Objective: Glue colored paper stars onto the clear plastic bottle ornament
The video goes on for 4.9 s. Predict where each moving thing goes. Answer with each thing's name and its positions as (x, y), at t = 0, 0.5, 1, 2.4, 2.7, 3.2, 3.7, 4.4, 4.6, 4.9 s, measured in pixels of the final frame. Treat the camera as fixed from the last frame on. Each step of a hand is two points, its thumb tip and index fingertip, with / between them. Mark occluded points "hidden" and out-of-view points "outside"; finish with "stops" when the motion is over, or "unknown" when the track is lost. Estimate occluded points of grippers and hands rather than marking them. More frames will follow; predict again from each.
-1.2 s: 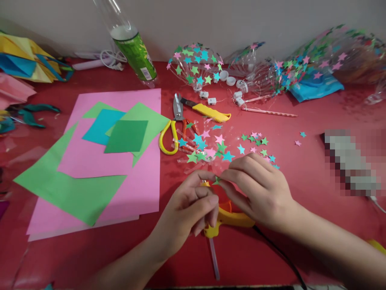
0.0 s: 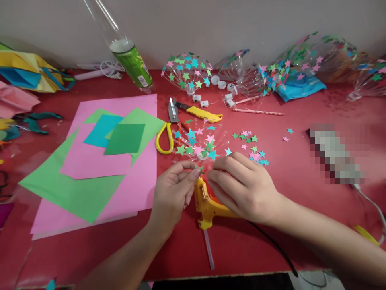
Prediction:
left hand: (199, 168)/(197, 169) (198, 169)/(203, 170) (203, 173)/(207, 173) (203, 173)/(205, 168) (202, 173)/(202, 169) (203, 173)/(202, 168) (199, 169)/(200, 169) (204, 171)/(206, 158) stops
right hand: (213, 180)/(210, 180) (213, 177)/(209, 173) (213, 173)/(213, 175) (213, 175)/(208, 174) (210, 175)/(205, 170) (225, 175)/(220, 170) (215, 174)/(211, 171) stops

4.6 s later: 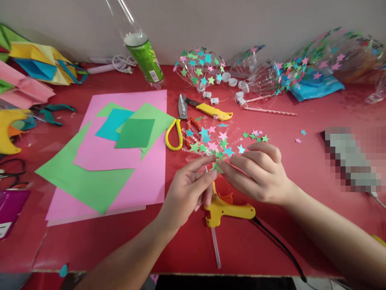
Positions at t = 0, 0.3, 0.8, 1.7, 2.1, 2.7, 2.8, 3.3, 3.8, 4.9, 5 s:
left hand: (217, 169)/(217, 156) (212, 167)/(218, 159) (212, 166)/(217, 160) (211, 166)/(219, 161) (213, 168)/(219, 163) (212, 169)/(218, 166) (213, 169)/(218, 167) (211, 168)/(214, 169) (211, 167)/(215, 168) (210, 165)/(209, 168) (210, 165)/(209, 168)
right hand: (226, 171)/(223, 167) (227, 172)/(222, 169) (227, 171)/(223, 167) (227, 172)/(224, 170) (234, 168)/(227, 166) (229, 169)/(230, 167) (231, 166)/(231, 165) (226, 169)/(225, 166) (231, 165)/(228, 160) (228, 174)/(223, 176) (227, 175)/(224, 178)

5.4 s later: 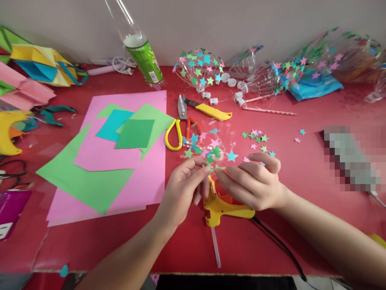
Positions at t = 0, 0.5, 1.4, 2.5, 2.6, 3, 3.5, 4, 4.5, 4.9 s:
clear plastic bottle ornament with stars: (209, 147) (216, 146) stops
light green paper star: (220, 169) (222, 171) (219, 170) (218, 168) (218, 168) (234, 167) (243, 160) stops
pink paper star: hidden hidden hidden hidden hidden (252, 164) (252, 164) (252, 164) (246, 181) (239, 199)
left hand: (209, 165)/(208, 169) (211, 169)/(212, 170) (214, 173)/(213, 163) (191, 151)/(192, 138) (193, 153)/(195, 143) (196, 154)/(193, 155) (191, 157)/(189, 164) (203, 177)/(204, 182) (228, 207)/(228, 216) (229, 203)/(227, 205)
right hand: (224, 178)/(221, 179) (245, 172)/(241, 174) (247, 172)/(248, 175) (241, 165)/(246, 149) (242, 164)/(243, 152) (249, 147)/(243, 142) (253, 143)/(241, 131) (255, 162)/(254, 162) (251, 164)/(251, 169) (245, 193)/(242, 203)

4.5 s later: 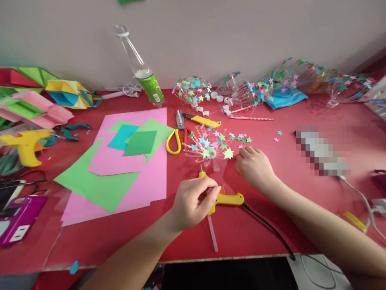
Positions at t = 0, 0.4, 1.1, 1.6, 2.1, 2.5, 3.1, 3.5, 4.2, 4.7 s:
pink paper star: (230, 168) (223, 180) (192, 165) (181, 153) (192, 162) (193, 161) (193, 161) (193, 161) (193, 161) (194, 166)
yellow hot glue gun with orange trigger: (210, 197) (210, 197) (210, 197) (224, 195) (233, 183) (233, 184) (233, 183) (232, 184) (232, 184) (212, 197)
left hand: (217, 188)/(217, 195) (218, 187)/(217, 189) (190, 166)/(191, 171) (179, 156)/(181, 159) (191, 164)/(193, 168) (191, 165)/(193, 168) (192, 165)/(193, 168) (191, 165)/(192, 169) (191, 164)/(193, 168) (191, 167)/(193, 172)
right hand: (239, 161)/(240, 166) (230, 178)/(228, 187) (222, 204)/(217, 195) (227, 198)/(219, 190) (228, 192)/(233, 195) (228, 192)/(238, 195) (228, 191)/(237, 195) (227, 191)/(236, 195) (228, 191)/(236, 195) (222, 203)/(216, 193)

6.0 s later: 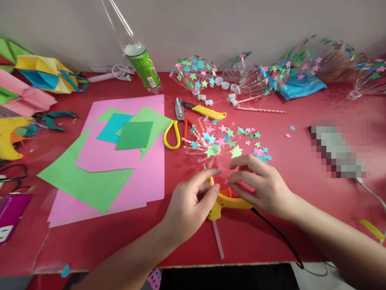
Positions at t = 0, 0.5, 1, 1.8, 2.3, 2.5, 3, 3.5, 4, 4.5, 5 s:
pink paper star: (226, 181) (225, 178) (225, 180) (225, 178) (223, 175) (222, 177) (223, 175) (224, 168) (217, 172) hidden hidden
left hand: (218, 185)/(221, 174) (217, 182)/(223, 172) (219, 183)/(224, 178) (220, 184)/(224, 179) (219, 183)/(223, 177) (220, 183)/(224, 177) (218, 184)/(223, 177) (214, 181)/(219, 169) (210, 181)/(216, 169) (209, 180)/(214, 167) (184, 157)/(183, 155)
right hand: (234, 181)/(231, 185) (232, 182)/(230, 185) (233, 181)/(232, 184) (231, 178)/(231, 179) (230, 180)/(227, 174) (227, 182)/(227, 175) (229, 179)/(228, 177) (233, 173)/(232, 171) (228, 183)/(225, 184) (230, 179)/(227, 180) (229, 193)/(217, 189)

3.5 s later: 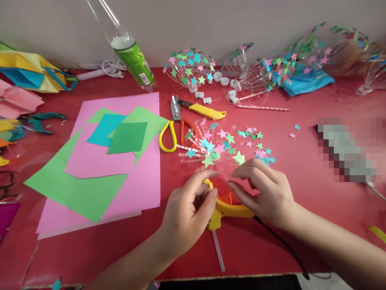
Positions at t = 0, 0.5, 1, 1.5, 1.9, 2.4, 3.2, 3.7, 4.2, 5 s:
clear plastic bottle ornament with stars: (210, 148) (210, 149) (210, 149) (210, 149) (210, 149) (210, 147) (217, 144) (228, 141) (236, 144) (221, 142)
light green paper star: (239, 159) (234, 164) (234, 164) (234, 164) (234, 164) (232, 164) (243, 154) hidden hidden (277, 144)
pink paper star: (224, 175) (216, 179) hidden hidden hidden hidden (220, 162) (251, 136) (262, 137) (232, 147)
left hand: (213, 190)/(218, 176) (209, 189)/(216, 176) (207, 189)/(213, 174) (179, 164)/(178, 163) (182, 159)/(177, 151) (201, 164)/(203, 160) (212, 158)/(205, 157) (228, 163)/(223, 154) (238, 170)/(231, 153) (228, 163)/(220, 148)
right hand: (234, 181)/(233, 180) (228, 192)/(225, 194) (231, 187)/(227, 189) (230, 203)/(216, 198) (229, 183)/(229, 180) (223, 175)/(221, 173) (227, 167)/(226, 169) (243, 165)/(237, 162) (252, 165)/(245, 165) (264, 170)/(267, 167)

